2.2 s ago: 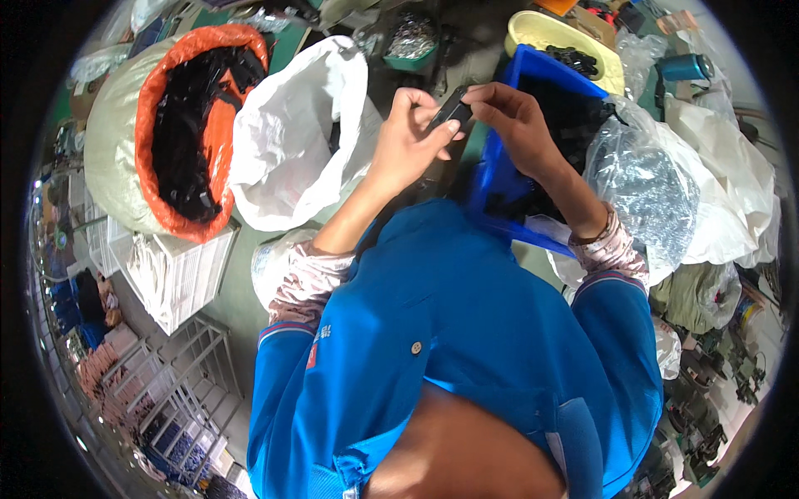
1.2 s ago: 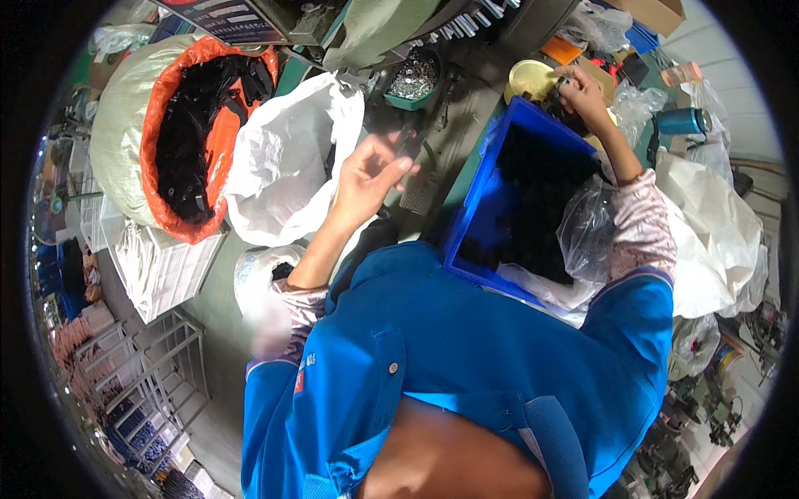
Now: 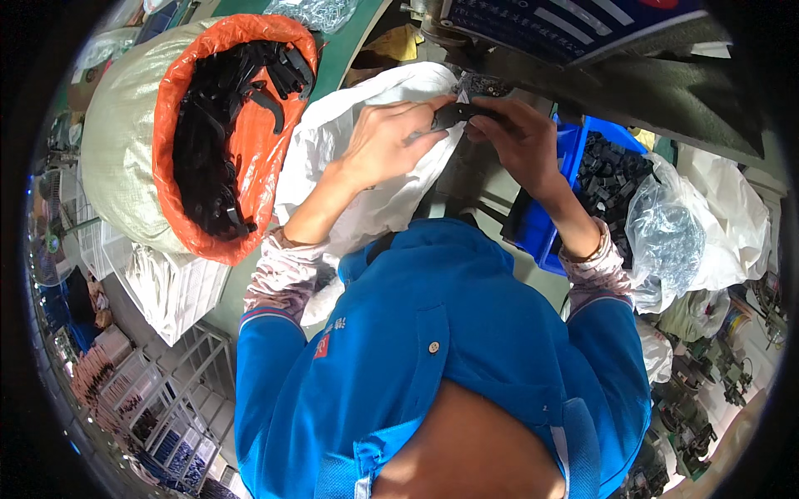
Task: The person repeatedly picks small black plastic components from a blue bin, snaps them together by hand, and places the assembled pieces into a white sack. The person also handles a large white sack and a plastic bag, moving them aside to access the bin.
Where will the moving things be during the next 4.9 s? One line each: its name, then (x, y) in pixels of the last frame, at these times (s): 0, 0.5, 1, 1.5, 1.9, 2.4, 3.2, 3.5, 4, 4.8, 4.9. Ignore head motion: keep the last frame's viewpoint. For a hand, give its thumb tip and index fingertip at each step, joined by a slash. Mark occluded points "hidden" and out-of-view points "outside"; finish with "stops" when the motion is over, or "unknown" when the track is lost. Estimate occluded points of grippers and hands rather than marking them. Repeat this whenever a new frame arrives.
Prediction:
black curved plastic handle: (442, 119) (439, 89) (432, 86) (440, 89) (438, 87) (438, 82) hidden hidden hidden hidden hidden
small black plastic hinge bracket: (484, 114) (476, 91) (477, 87) (482, 94) (482, 91) (494, 84) hidden hidden hidden hidden hidden
black curved plastic handle: (266, 104) (266, 104) (266, 104) (266, 104) (266, 104) (266, 104) (253, 98) (238, 111) (400, 157) (486, 159) (466, 159)
small black plastic button: hidden hidden hidden hidden hidden hidden hidden hidden (577, 188) (501, 155) (482, 150)
left hand: (435, 138)/(419, 133) (440, 106)/(449, 80) (417, 102)/(415, 86) (423, 106)/(419, 89) (423, 105)/(422, 89) (423, 100)/(422, 83) (274, 99)/(252, 94) (249, 111)/(234, 104) (412, 144)/(409, 127) (505, 155)/(499, 135) (484, 153)/(478, 133)
right hand: (476, 123)/(474, 106) (480, 99)/(474, 90) (489, 77)/(491, 70) (489, 79)/(495, 63) (489, 73)/(497, 54) (510, 83)/(507, 79) (472, 91)/(475, 81) (578, 165)/(576, 156) (573, 194)/(577, 184) (564, 215)/(560, 209) (568, 215)/(566, 208)

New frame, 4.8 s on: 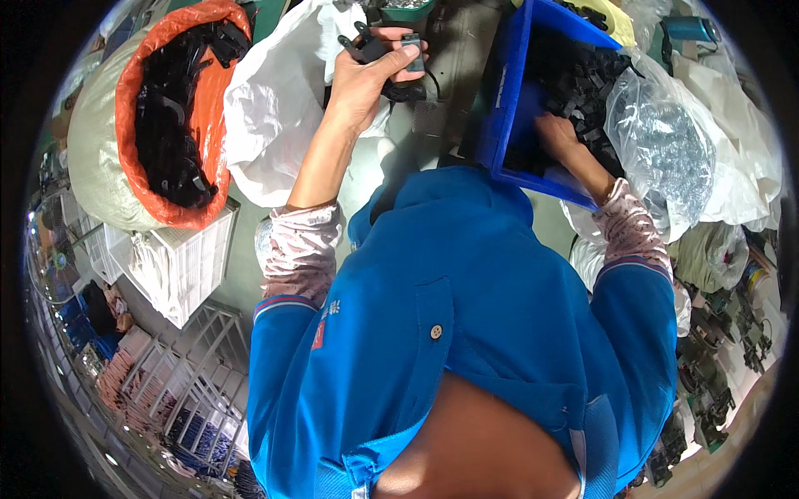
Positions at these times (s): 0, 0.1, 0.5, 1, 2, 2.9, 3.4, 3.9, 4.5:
black curved plastic handle: (375, 54) (354, 60) (382, 89) (403, 98) (327, 83) (395, 91) (425, 105) (445, 78) (471, 55)
small black plastic button: (413, 54) (391, 54) (422, 96) (439, 92) (387, 59) (434, 35) (448, 50) (463, 49) hidden
small metal coil spring: hidden hidden (515, 87) (455, 77) (366, 62) (416, 46) (441, 70) hidden hidden
left hand: (415, 52)/(408, 35) (391, 56)/(384, 39) (420, 94)/(418, 77) (445, 108)/(438, 85) (362, 68)/(359, 66) (397, 88)/(404, 73) (439, 99)/(442, 78) (457, 86)/(452, 68) (469, 66)/(451, 68)
right hand: (545, 135)/(539, 129) (550, 135)/(546, 127) (524, 84)/(511, 76) (468, 80)/(456, 70) (409, 58)/(391, 53) (457, 22)/(436, 15) (458, 42)/(448, 36) (474, 46)/(467, 42) (496, 51)/(479, 45)

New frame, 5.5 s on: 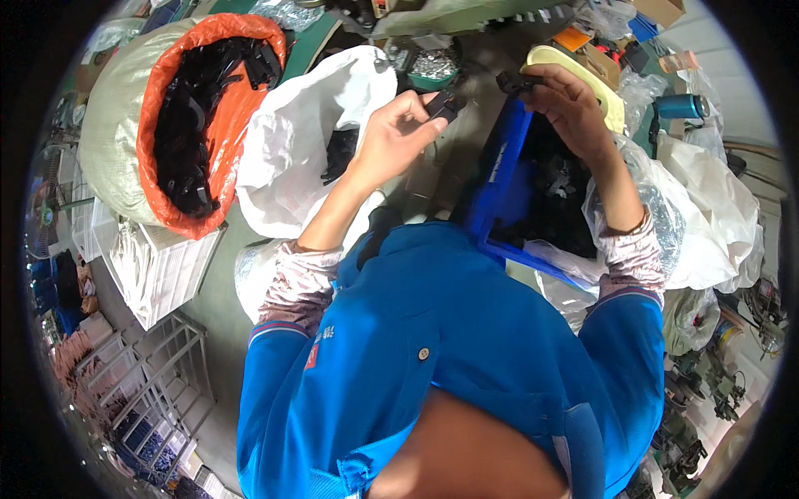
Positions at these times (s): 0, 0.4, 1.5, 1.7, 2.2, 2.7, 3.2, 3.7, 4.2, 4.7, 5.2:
black curved plastic handle: (436, 110) (388, 111) (380, 68) (368, 65) (380, 67) hidden hidden hidden hidden hidden hidden
small black plastic hinge bracket: (516, 82) (431, 96) (419, 71) (418, 69) (417, 67) hidden hidden hidden hidden hidden hidden
black curved plastic handle: hidden hidden hidden hidden hidden hidden hidden (277, 57) (229, 85) (251, 119) (414, 144)
left hand: (441, 126)/(422, 131) (392, 129)/(372, 130) (378, 82)/(388, 59) (362, 81)/(362, 64) (368, 84)/(367, 68) (265, 105)/(269, 97) (255, 80)/(258, 78) (291, 63)/(266, 52) (217, 88)/(218, 83) (256, 107)/(257, 103) (439, 157)/(436, 156)
right hand: (540, 89)/(526, 67) (445, 101)/(436, 87) (415, 76)/(416, 69) (421, 78)/(419, 69) (456, 87)/(452, 67) (472, 71)/(474, 67) (404, 61)/(402, 55) (403, 54)/(407, 53) (543, 168)/(540, 163) (529, 163)/(529, 163) (538, 166)/(538, 163)

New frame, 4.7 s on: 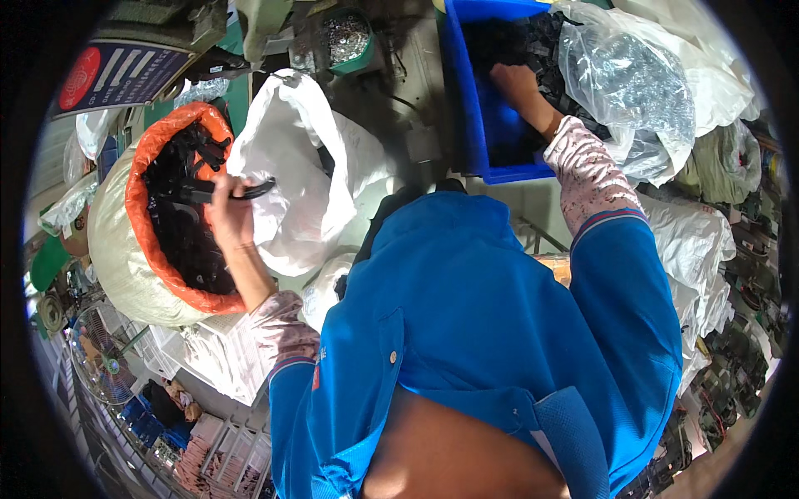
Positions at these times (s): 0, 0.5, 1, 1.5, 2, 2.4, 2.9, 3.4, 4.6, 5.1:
black curved plastic handle: (225, 192) (365, 126) (393, 116) (482, 126) (452, 105) (461, 106) (436, 104) (389, 110) (341, 149) (344, 148)
small metal coil spring: hidden hidden hidden (509, 135) (492, 120) (498, 116) (475, 106) (429, 93) (371, 128) (376, 113)
small black plastic button: hidden hidden hidden hidden hidden hidden hidden (465, 85) (387, 115) (391, 101)
left hand: (222, 180)/(222, 176) (395, 123)/(393, 124) (429, 124)/(427, 120) (504, 136)/(496, 130) (483, 112)/(481, 113) (489, 109)/(489, 114) (468, 106)/(466, 99) (430, 102)/(423, 89) (363, 135)/(367, 132) (364, 138)/(360, 130)
right hand: (499, 77)/(501, 77) (510, 75)/(508, 73) (506, 81)/(499, 72) (516, 129)/(507, 129) (507, 124)/(506, 114) (506, 121)/(498, 119) (499, 79)/(490, 72) (481, 92)/(465, 76) (400, 113)/(383, 104) (404, 95)/(390, 89)

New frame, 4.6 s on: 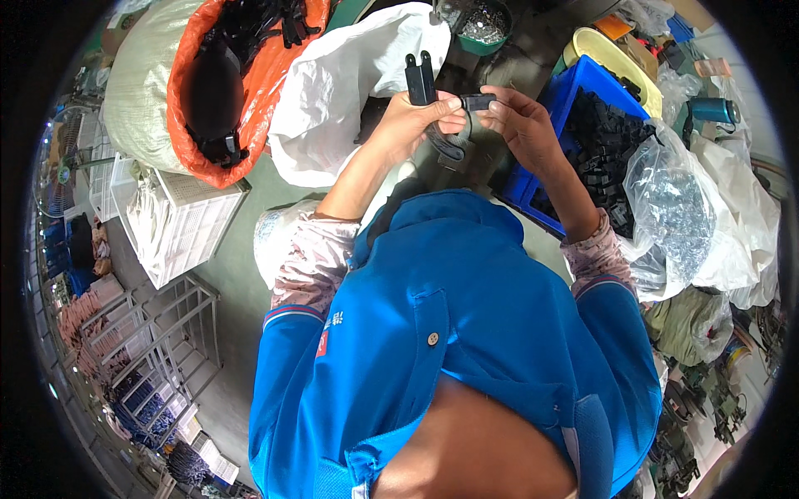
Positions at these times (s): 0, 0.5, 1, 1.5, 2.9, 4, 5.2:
black curved plastic handle: (424, 100) (426, 101) (458, 130) (473, 119) (486, 62) (422, 29) (426, 20)
small metal coil spring: (461, 102) (471, 94) (487, 104) hidden hidden hidden hidden
small black plastic button: (479, 102) (490, 95) (500, 89) (496, 97) hidden hidden hidden
small black plastic hinge bracket: hidden hidden hidden hidden (563, 56) (459, 28) (462, 23)
left hand: (453, 102)/(455, 103) (450, 105)/(448, 98) (465, 132)/(474, 111) (479, 124)/(483, 108) (484, 77)/(470, 78) (410, 43)/(424, 21) (411, 35)/(412, 20)
right hand: (493, 108)/(482, 92) (505, 97)/(494, 85) (516, 81)/(502, 74) (503, 96)/(497, 92) (584, 64)/(569, 53) (462, 40)/(458, 22) (503, 67)/(507, 51)

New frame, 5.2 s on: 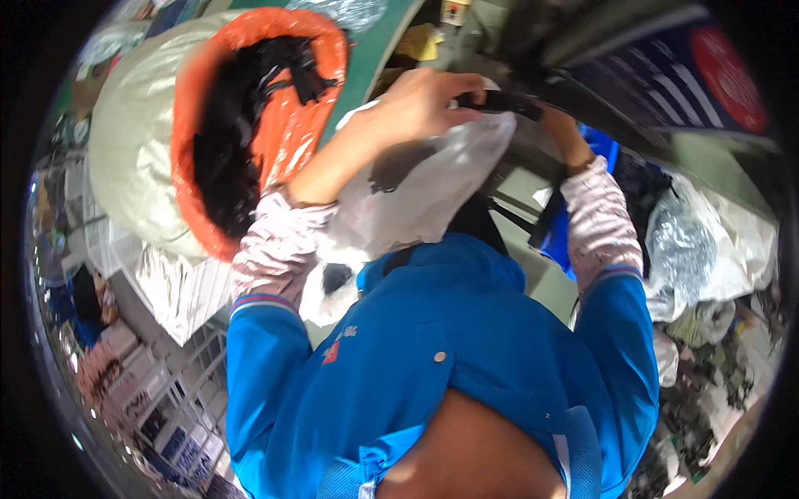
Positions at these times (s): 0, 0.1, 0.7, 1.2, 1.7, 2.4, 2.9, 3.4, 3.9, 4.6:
black curved plastic handle: hidden hidden (272, 63) (243, 128) (379, 170) (572, 191) (510, 158) (534, 180) (527, 188) (475, 191)
small black plastic button: hidden hidden hidden hidden hidden (595, 204) (540, 170) (556, 194) (546, 197) (525, 194)
small metal coil spring: hidden hidden hidden hidden hidden hidden hidden (594, 198) (556, 197) (510, 189)
left hand: (475, 119)/(472, 98) (483, 126)/(482, 100) (285, 62)/(267, 66) (266, 140)/(255, 126) (417, 177)/(394, 167) (591, 210)/(594, 194) (541, 165)/(537, 153) (554, 198)/(557, 177) (547, 207)/(541, 188) (503, 200)/(499, 184)
right hand: (529, 111)/(530, 91) (531, 106)/(533, 88) (544, 101)/(539, 94) (512, 96)/(511, 100) (602, 169)/(601, 166) (595, 220)/(599, 196) (588, 195)/(586, 193) (607, 203)/(597, 187) (565, 199)/(560, 187) (533, 207)/(521, 186)

